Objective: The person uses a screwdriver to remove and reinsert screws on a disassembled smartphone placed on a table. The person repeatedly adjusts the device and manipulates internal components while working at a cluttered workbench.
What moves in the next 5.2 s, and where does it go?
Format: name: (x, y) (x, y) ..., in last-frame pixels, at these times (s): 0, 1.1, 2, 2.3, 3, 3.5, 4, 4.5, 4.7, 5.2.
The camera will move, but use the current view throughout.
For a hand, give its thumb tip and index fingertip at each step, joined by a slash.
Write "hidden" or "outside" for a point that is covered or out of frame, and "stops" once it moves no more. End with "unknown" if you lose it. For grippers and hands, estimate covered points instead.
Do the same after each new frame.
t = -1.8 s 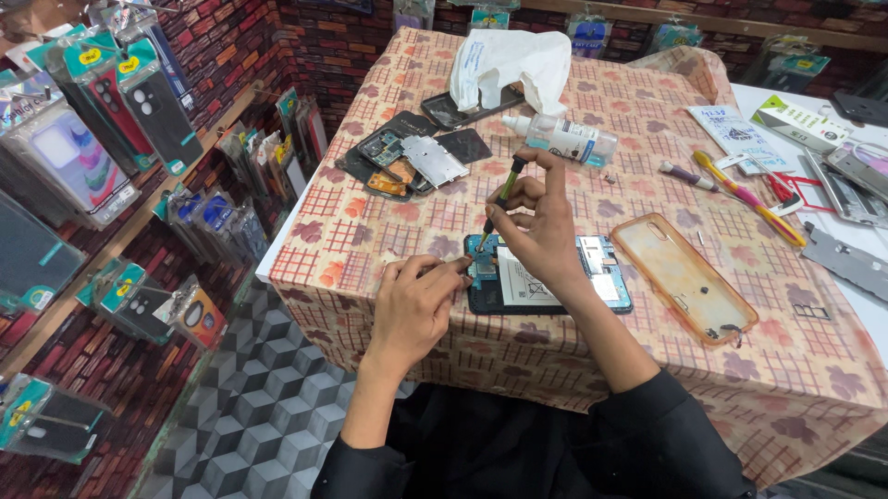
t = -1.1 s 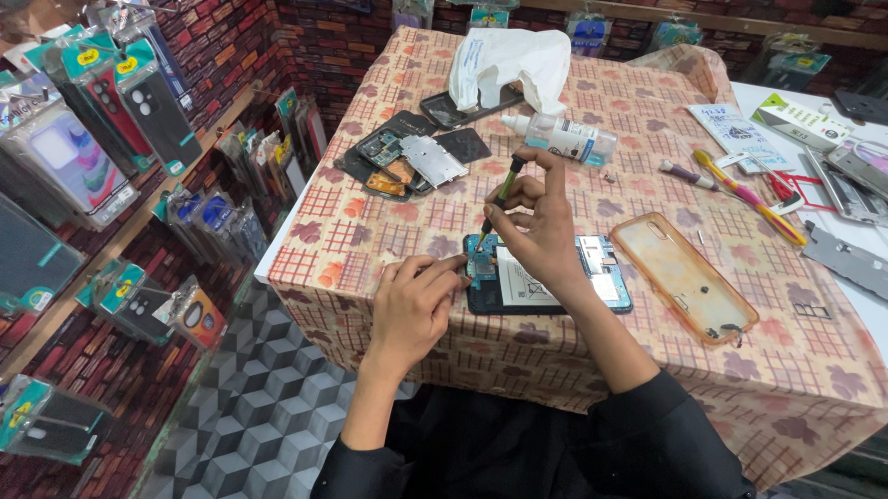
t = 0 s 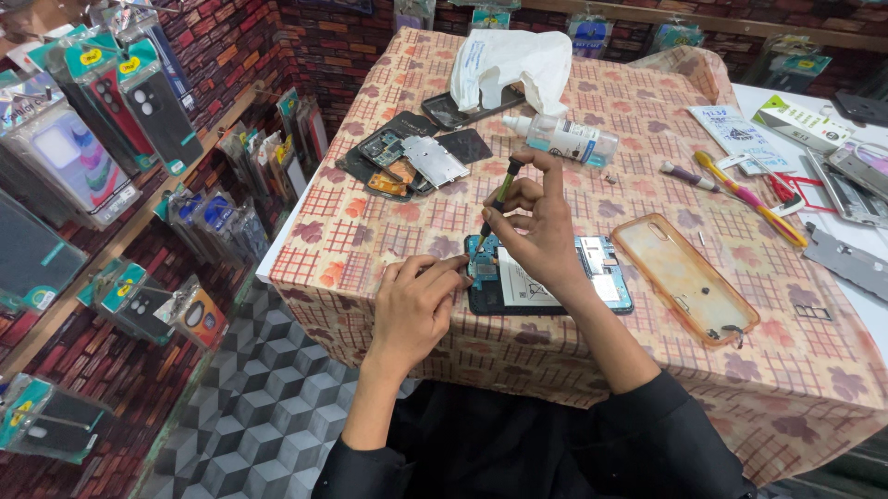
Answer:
black and green precision screwdriver: (499, 198) (498, 198) (477, 220) (487, 216) (490, 227) (488, 217) (709, 205) (753, 243) stops
left hand: (448, 292)/(461, 283) (446, 294)/(459, 283) (450, 295)/(462, 283) (450, 295)/(464, 281) (451, 291)/(465, 282) (454, 293)/(466, 281) (453, 290)/(472, 268) (478, 254)/(477, 245) stops
right hand: (487, 212)/(518, 159) (485, 213)/(516, 160) (478, 238)/(483, 183) (476, 241)/(494, 181) (465, 245)/(492, 191) (473, 245)/(504, 179) (679, 228)/(759, 179) (736, 266)/(793, 207) stops

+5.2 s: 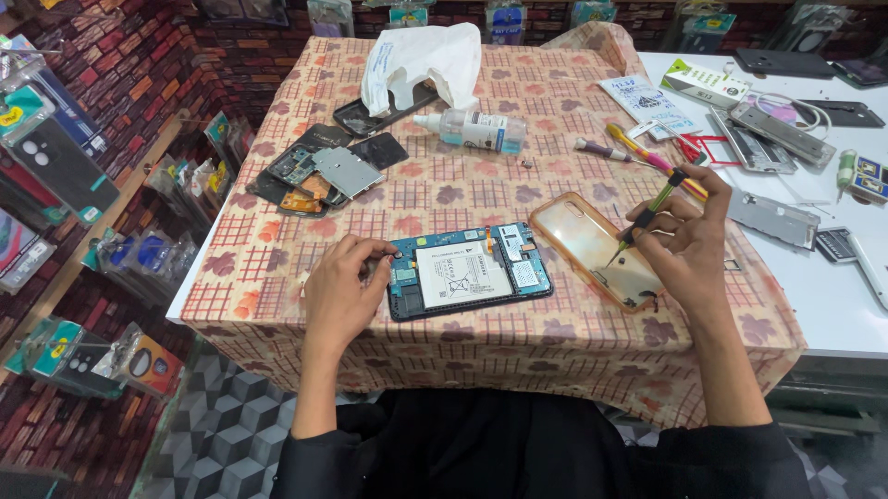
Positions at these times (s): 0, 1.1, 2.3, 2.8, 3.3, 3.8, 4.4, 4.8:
black and green precision screwdriver: (653, 208) (491, 197) (419, 223) (398, 243) (399, 244) (406, 241) stops
left hand: (392, 260)/(391, 254) (380, 277)/(395, 257) (378, 282)/(392, 254) (384, 279)/(392, 256) stops
right hand: (639, 232)/(683, 171) (475, 221)/(517, 150) (406, 250)/(438, 179) (393, 273)/(406, 210) (392, 270)/(410, 210) (397, 263)/(421, 204) stops

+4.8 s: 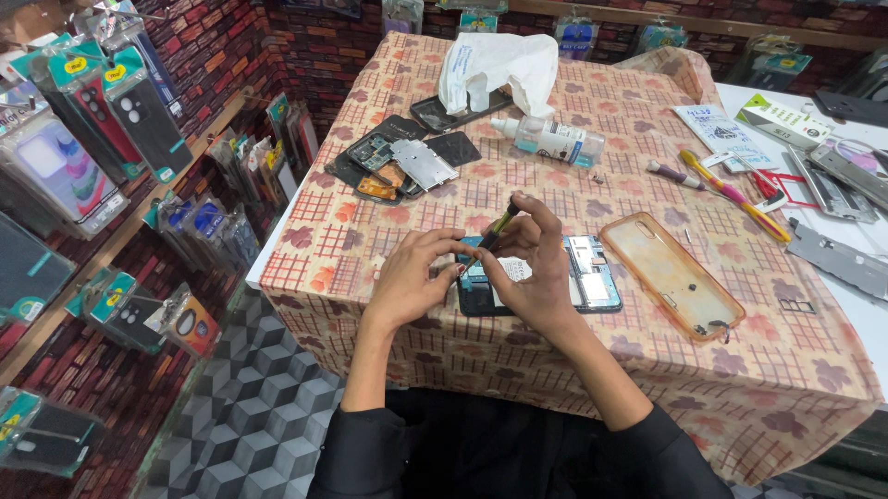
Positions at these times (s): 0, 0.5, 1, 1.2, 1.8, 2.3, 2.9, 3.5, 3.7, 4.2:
black and green precision screwdriver: (495, 231) (496, 230) (490, 230) (484, 239) (468, 222) (488, 222) (760, 245) (719, 225) (648, 195) (647, 188)
left hand: (459, 270)/(469, 251) (460, 271)/(468, 251) (454, 270)/(465, 252) (458, 271)/(461, 250) (455, 272)/(459, 239) (456, 270)/(461, 250) (469, 276)/(471, 252) (471, 268)/(474, 247) (491, 259)/(490, 234) (573, 241)/(574, 229)
right hand: (482, 251)/(521, 197) (483, 253)/(521, 197) (486, 255)/(510, 197) (481, 260)/(498, 211) (457, 250)/(472, 193) (474, 251)/(504, 188) (733, 258)/(826, 221) (685, 245)/(772, 197) (632, 216)/(682, 159) (628, 205)/(678, 153)

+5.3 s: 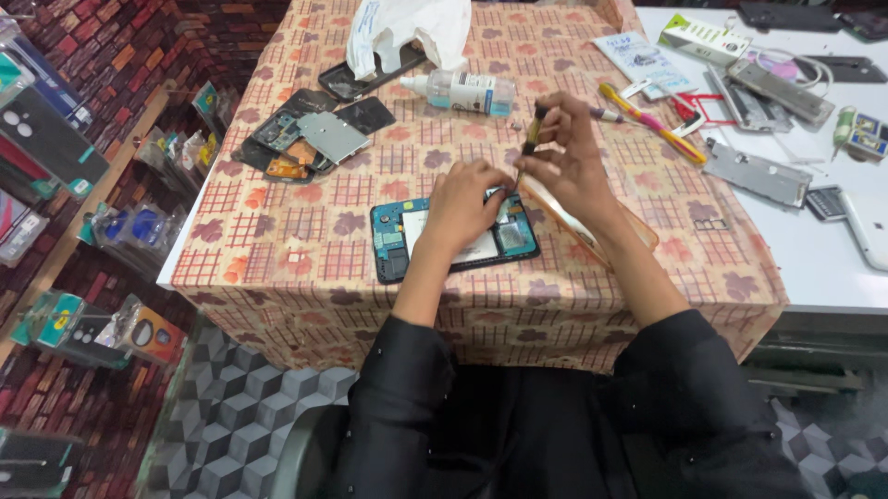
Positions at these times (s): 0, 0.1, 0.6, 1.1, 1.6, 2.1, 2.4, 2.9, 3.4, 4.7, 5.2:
black and green precision screwdriver: (531, 139) (535, 142) (530, 142) (534, 140) (537, 135) (556, 124) (552, 127) (552, 127) (561, 122) (527, 144) (527, 145)
left hand: (506, 195)/(509, 189) (514, 195)/(510, 188) (488, 191)/(503, 188) (498, 190)/(503, 189) (508, 192)/(503, 185) (524, 184)/(523, 174) (515, 187)/(528, 185) (523, 194)/(527, 184) (520, 185)/(529, 182) (506, 195)/(505, 189) (503, 197)/(502, 192)
right hand: (521, 168)/(546, 108) (525, 159)/(549, 98) (533, 155)/(554, 100) (532, 156)/(554, 101) (530, 161)/(560, 90) (541, 149)/(582, 78) (539, 152)/(570, 76) (539, 154)/(575, 79) (543, 150)/(592, 74) (516, 175)/(541, 102) (521, 163)/(543, 106)

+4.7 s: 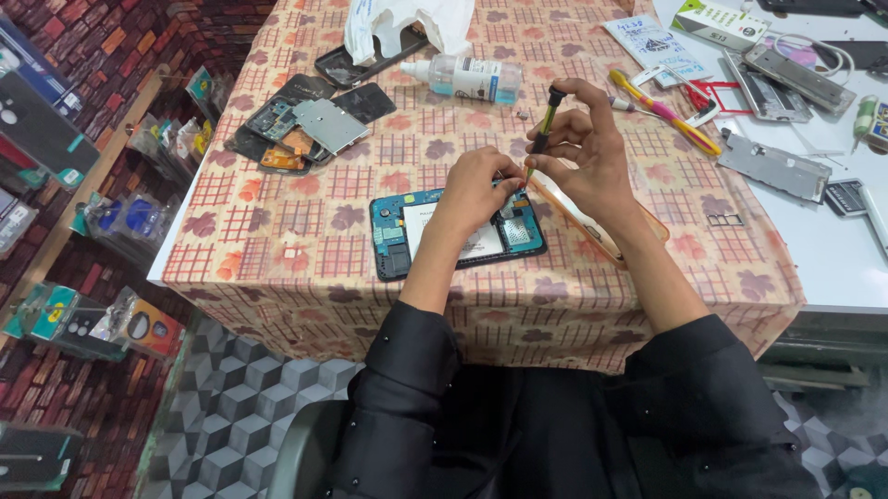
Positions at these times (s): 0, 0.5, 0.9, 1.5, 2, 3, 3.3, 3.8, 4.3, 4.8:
black and green precision screwdriver: (542, 132) (543, 133) (543, 134) (545, 133) (545, 130) (582, 109) (571, 116) (427, 136) (372, 172) (375, 171)
left hand: (520, 184)/(518, 179) (516, 186)/(515, 181) (507, 189)/(515, 188) (527, 194)/(516, 186) (529, 192)/(518, 183) (532, 157)/(540, 152) (421, 159)/(426, 151) (372, 210)/(381, 198) (373, 214)/(378, 203) (375, 216)/(380, 205)
right hand: (530, 164)/(559, 87) (536, 152)/(561, 91) (535, 154)/(560, 88) (539, 158)/(560, 88) (530, 168)/(559, 83) (564, 141)/(613, 51) (547, 149)/(598, 62) (419, 177)/(431, 92) (373, 208)/(371, 127) (378, 204)/(376, 127)

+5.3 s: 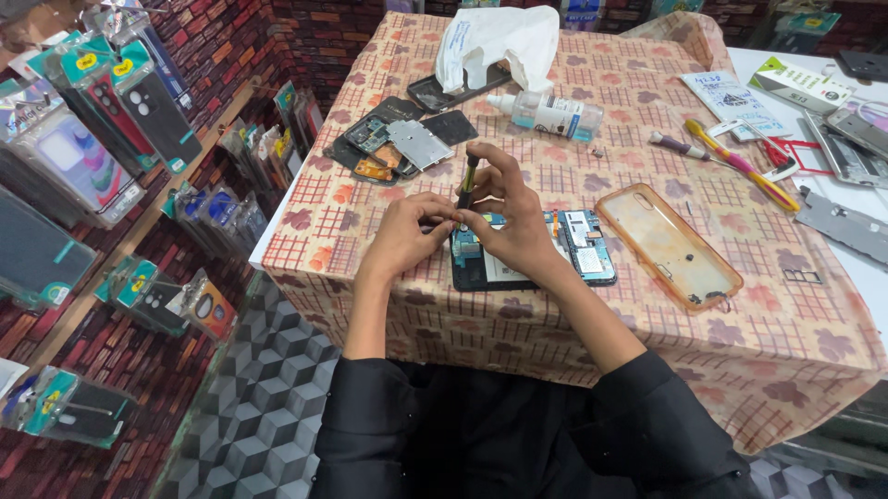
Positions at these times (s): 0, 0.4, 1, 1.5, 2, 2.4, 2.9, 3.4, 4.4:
black and green precision screwdriver: (466, 186) (460, 188) (463, 190) (466, 190) (468, 190) (466, 190) (467, 191) (466, 190) (507, 162)
left hand: (452, 227)/(457, 218) (450, 228)/(454, 215) (455, 224)/(455, 214) (448, 230)/(448, 222) (442, 242)/(447, 235) (442, 245)/(446, 235) (442, 248)/(442, 236) (445, 249)/(444, 238) (445, 220)/(444, 220)
right hand: (461, 216)/(476, 145) (459, 220)/(465, 150) (453, 219)/(469, 153) (458, 215)/(473, 149) (468, 215)/(475, 150) (458, 219)/(473, 151) (466, 212)/(474, 148) (456, 217)/(472, 152) (499, 178)/(527, 120)

